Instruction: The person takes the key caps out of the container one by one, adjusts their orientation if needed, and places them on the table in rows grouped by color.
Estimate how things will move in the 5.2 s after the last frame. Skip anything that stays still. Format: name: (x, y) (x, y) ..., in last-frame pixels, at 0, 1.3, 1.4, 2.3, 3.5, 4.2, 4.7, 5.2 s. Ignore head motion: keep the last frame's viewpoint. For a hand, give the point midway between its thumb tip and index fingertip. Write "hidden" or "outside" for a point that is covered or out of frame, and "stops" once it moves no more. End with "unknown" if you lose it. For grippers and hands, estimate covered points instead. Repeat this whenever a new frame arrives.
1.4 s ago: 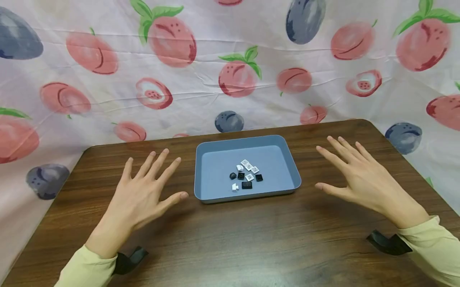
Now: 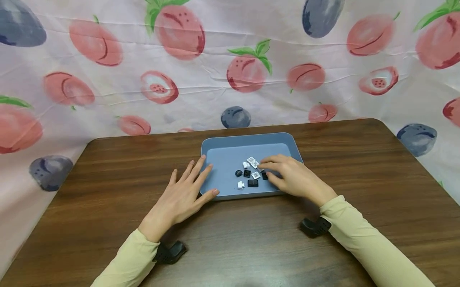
white keycap: (260, 168) (271, 167) (269, 168) (272, 169) (266, 164) (237, 204) (230, 212) (227, 211)
right hand: (254, 169) (260, 165) (260, 166) (263, 169) (255, 166) (227, 206) (220, 213) (218, 211)

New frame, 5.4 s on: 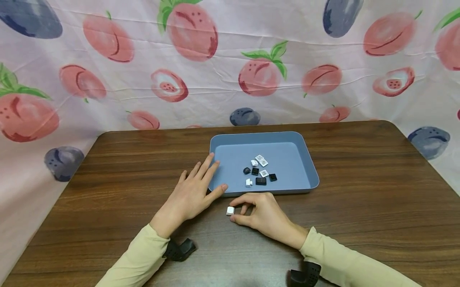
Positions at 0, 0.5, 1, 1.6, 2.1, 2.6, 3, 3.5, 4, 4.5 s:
right hand: (222, 211) (240, 185) (258, 170) (255, 175) (258, 169) stops

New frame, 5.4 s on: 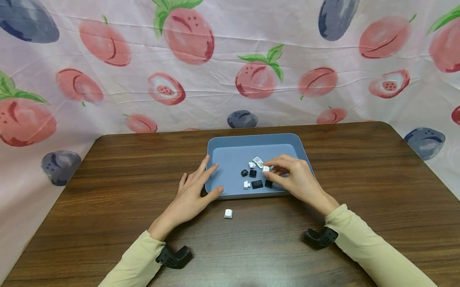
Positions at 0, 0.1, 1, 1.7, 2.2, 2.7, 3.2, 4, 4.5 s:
white keycap: (266, 169) (264, 170) (243, 212) stops
right hand: (255, 171) (254, 172) (234, 212) (233, 215) (232, 213) (242, 189) (254, 162) (253, 165) (259, 164)

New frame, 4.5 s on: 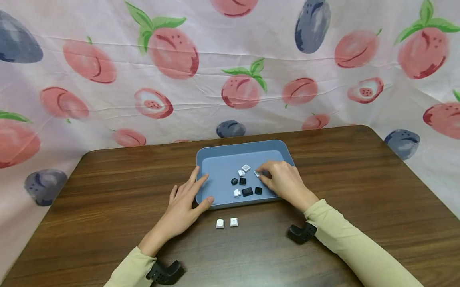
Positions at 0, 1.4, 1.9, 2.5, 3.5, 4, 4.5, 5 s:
white keycap: (257, 174) (259, 174) (257, 176) (251, 191) (250, 220) stops
right hand: (249, 173) (249, 175) (247, 176) (240, 194) (239, 223) (238, 222) (237, 215) (240, 185)

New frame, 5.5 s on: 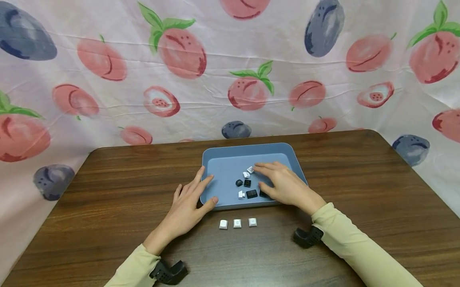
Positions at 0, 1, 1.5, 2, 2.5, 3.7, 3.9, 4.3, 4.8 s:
white keycap: (251, 170) (262, 178) (263, 178) (263, 177) (263, 179) (263, 178) (265, 188) (269, 203) (268, 218)
right hand: (247, 175) (252, 178) (253, 178) (253, 176) (254, 176) (254, 181) (257, 190) (261, 205) (260, 219)

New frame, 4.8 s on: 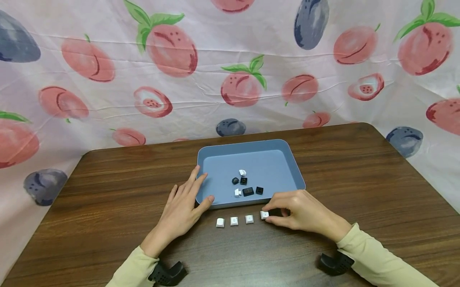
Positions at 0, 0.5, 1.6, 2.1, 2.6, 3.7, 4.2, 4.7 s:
white keycap: (242, 172) (242, 172) (242, 172) (242, 172) (241, 171) (254, 178) (258, 178) (260, 177)
right hand: (256, 215) (255, 219) (255, 187) (240, 175) (237, 176) (243, 179) (246, 178) (251, 178)

